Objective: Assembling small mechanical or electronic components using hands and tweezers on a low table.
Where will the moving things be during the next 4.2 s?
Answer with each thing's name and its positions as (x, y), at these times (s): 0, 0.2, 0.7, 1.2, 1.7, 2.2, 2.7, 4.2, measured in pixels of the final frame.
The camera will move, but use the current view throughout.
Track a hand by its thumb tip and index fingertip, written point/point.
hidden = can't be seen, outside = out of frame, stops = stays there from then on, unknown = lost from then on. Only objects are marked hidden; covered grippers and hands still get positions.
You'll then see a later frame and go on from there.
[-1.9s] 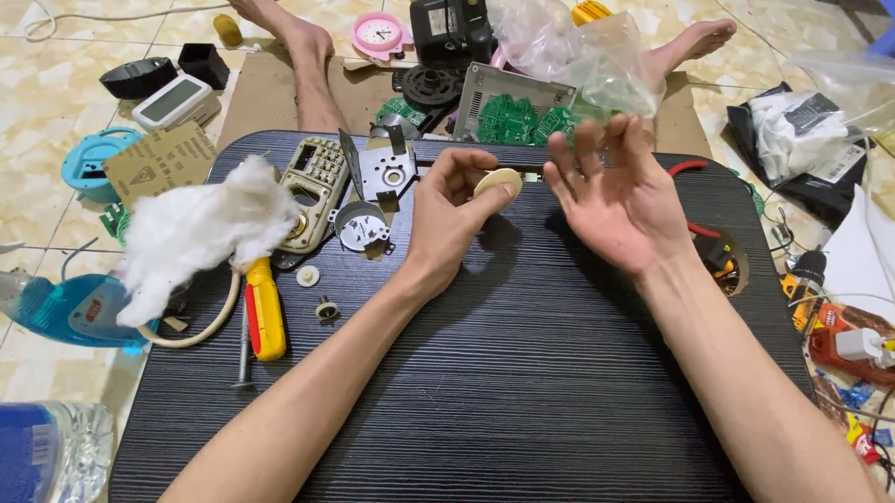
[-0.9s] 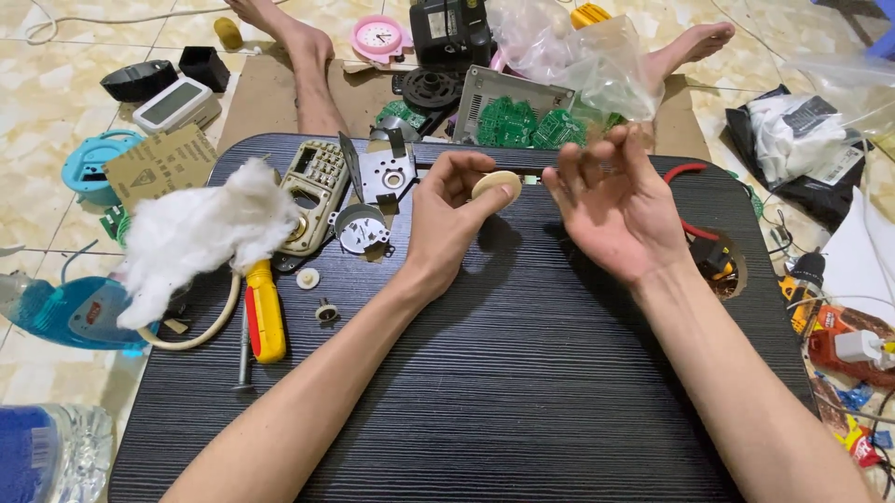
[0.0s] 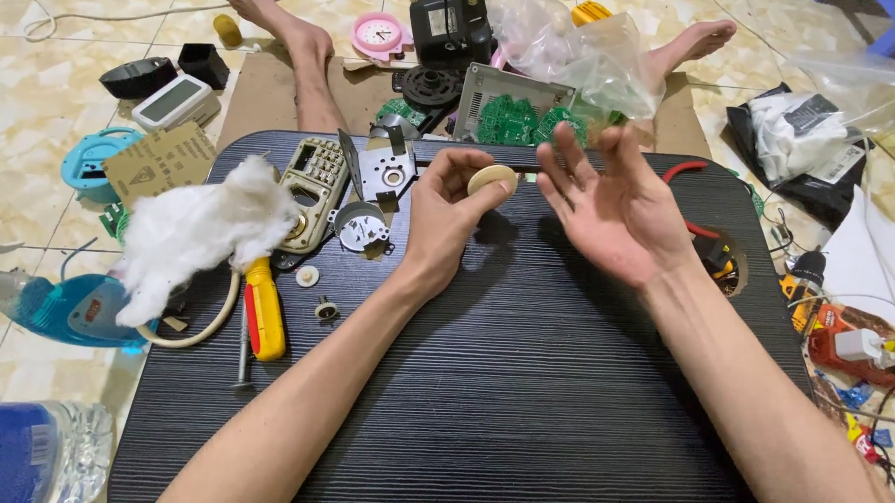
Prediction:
right hand: (633, 131)/(612, 129) (619, 126)/(595, 128) (592, 151)/(568, 159) (589, 145)/(569, 154) (603, 149)/(580, 154) (559, 167)/(539, 191) (641, 133)/(625, 128) (621, 140)/(598, 143)

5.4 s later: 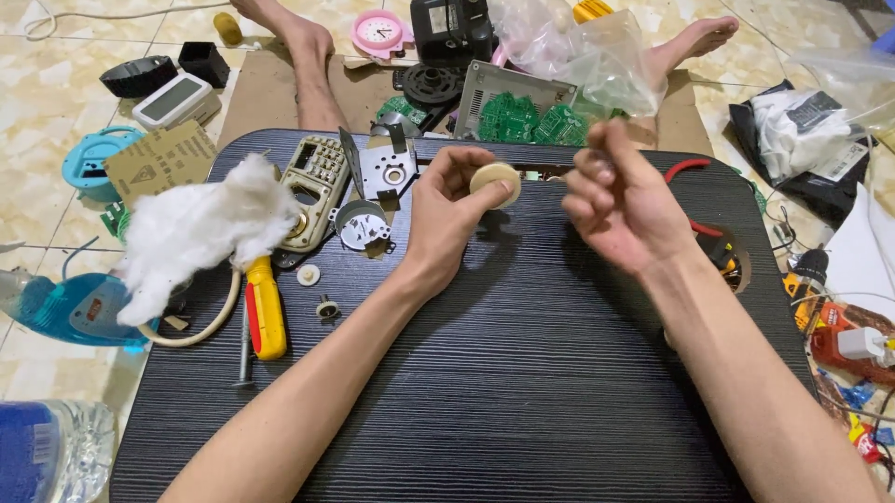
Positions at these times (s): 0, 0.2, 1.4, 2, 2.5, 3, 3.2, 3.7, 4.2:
right hand: (620, 119)/(592, 131) (537, 214)/(538, 231) (637, 124)/(612, 123) (543, 197)/(540, 213) (608, 129)/(582, 132) (540, 195)/(536, 199) (529, 223)/(522, 227) (627, 125)/(605, 116) (567, 159)/(544, 165)

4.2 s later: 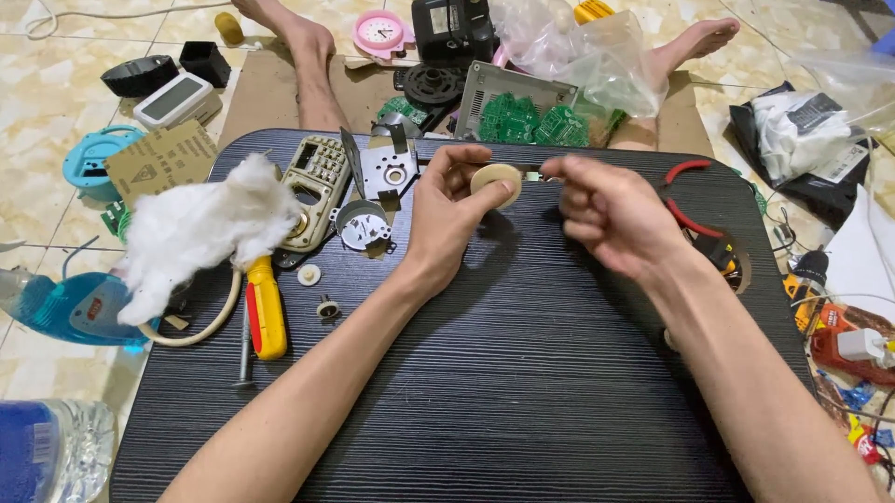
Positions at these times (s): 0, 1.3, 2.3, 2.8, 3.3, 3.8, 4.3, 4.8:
right hand: (568, 159)/(545, 164) (607, 140)/(583, 148) (629, 129)/(604, 129) (535, 207)/(535, 228) (637, 126)/(617, 122) (534, 199)/(532, 218) (638, 122)/(616, 118) (549, 194)/(538, 198)

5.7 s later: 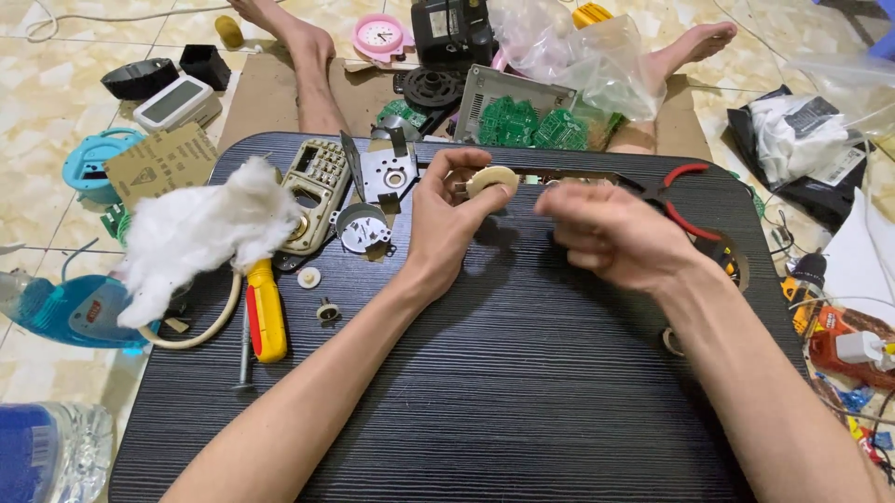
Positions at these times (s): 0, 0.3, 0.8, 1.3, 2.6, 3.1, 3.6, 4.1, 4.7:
right hand: (545, 197)/(545, 213) (638, 124)/(616, 117) (530, 203)/(526, 219) (644, 123)/(629, 121) (576, 145)/(550, 165) (637, 125)/(613, 118) (552, 173)/(535, 187) (650, 124)/(631, 116) (583, 151)/(565, 160)

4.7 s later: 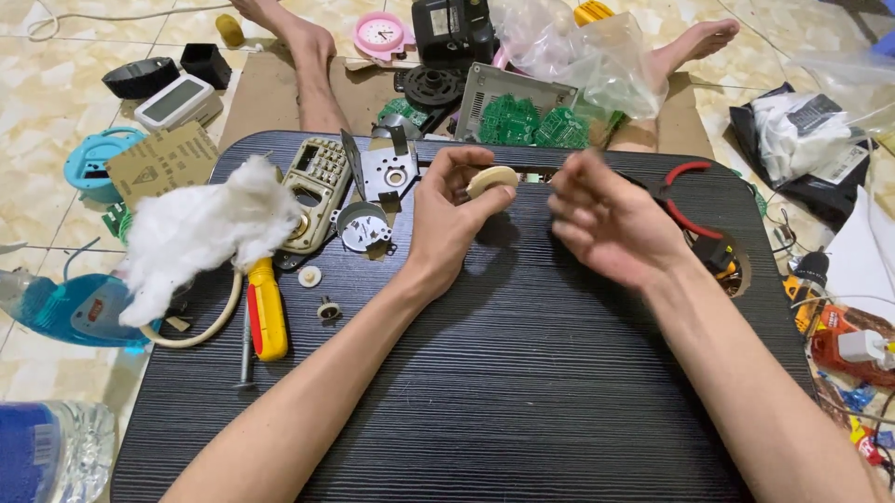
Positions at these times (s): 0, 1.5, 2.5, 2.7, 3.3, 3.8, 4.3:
left hand: (514, 188)/(492, 154) (515, 184)/(490, 154) (511, 186)/(481, 150) (504, 188)/(471, 146) (508, 189)/(479, 151) (512, 184)/(490, 155) (517, 195)/(493, 160)
right hand: (583, 150)/(565, 159) (546, 165)/(529, 161) (567, 143)/(537, 160) (524, 201)/(519, 212) (591, 141)/(577, 156) (573, 158)/(552, 167) (599, 148)/(579, 152)

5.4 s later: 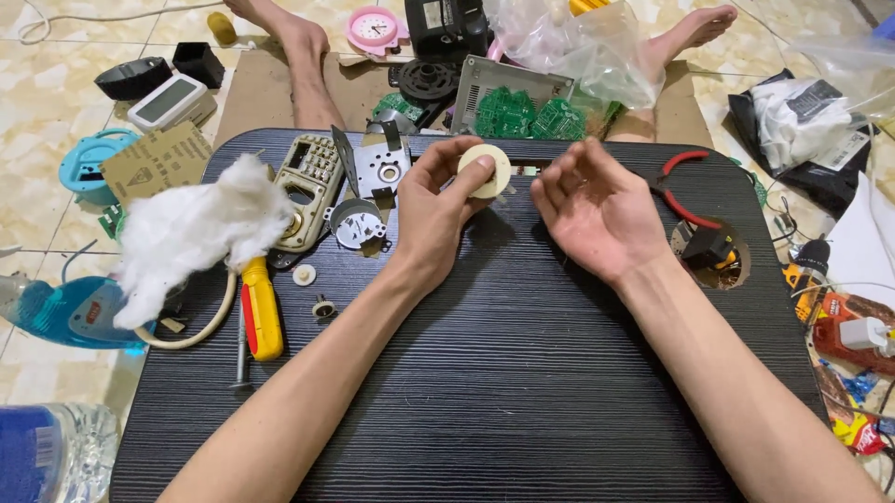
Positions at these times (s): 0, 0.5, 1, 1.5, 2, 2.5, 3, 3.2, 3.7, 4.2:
cream plastic coil spool: (482, 170) (485, 181) (483, 175) (485, 172) (495, 205) (466, 187) hidden hidden hidden hidden
left hand: (494, 158)/(481, 139) (507, 170)/(491, 142) (489, 157)/(489, 141) (474, 149)/(486, 139) (538, 195)/(526, 173) (503, 170)/(508, 166) (474, 182)/(493, 161) (473, 185)/(484, 153) (482, 194)/(482, 183) (482, 197)/(481, 177)
right hand: (596, 138)/(581, 144) (622, 119)/(609, 124) (513, 183)/(500, 180) (583, 147)/(564, 139) (586, 133)/(513, 145) (578, 161)/(530, 169) (500, 225)/(482, 192) (491, 219)/(483, 187) (523, 178)/(526, 174) (513, 212)/(486, 184)

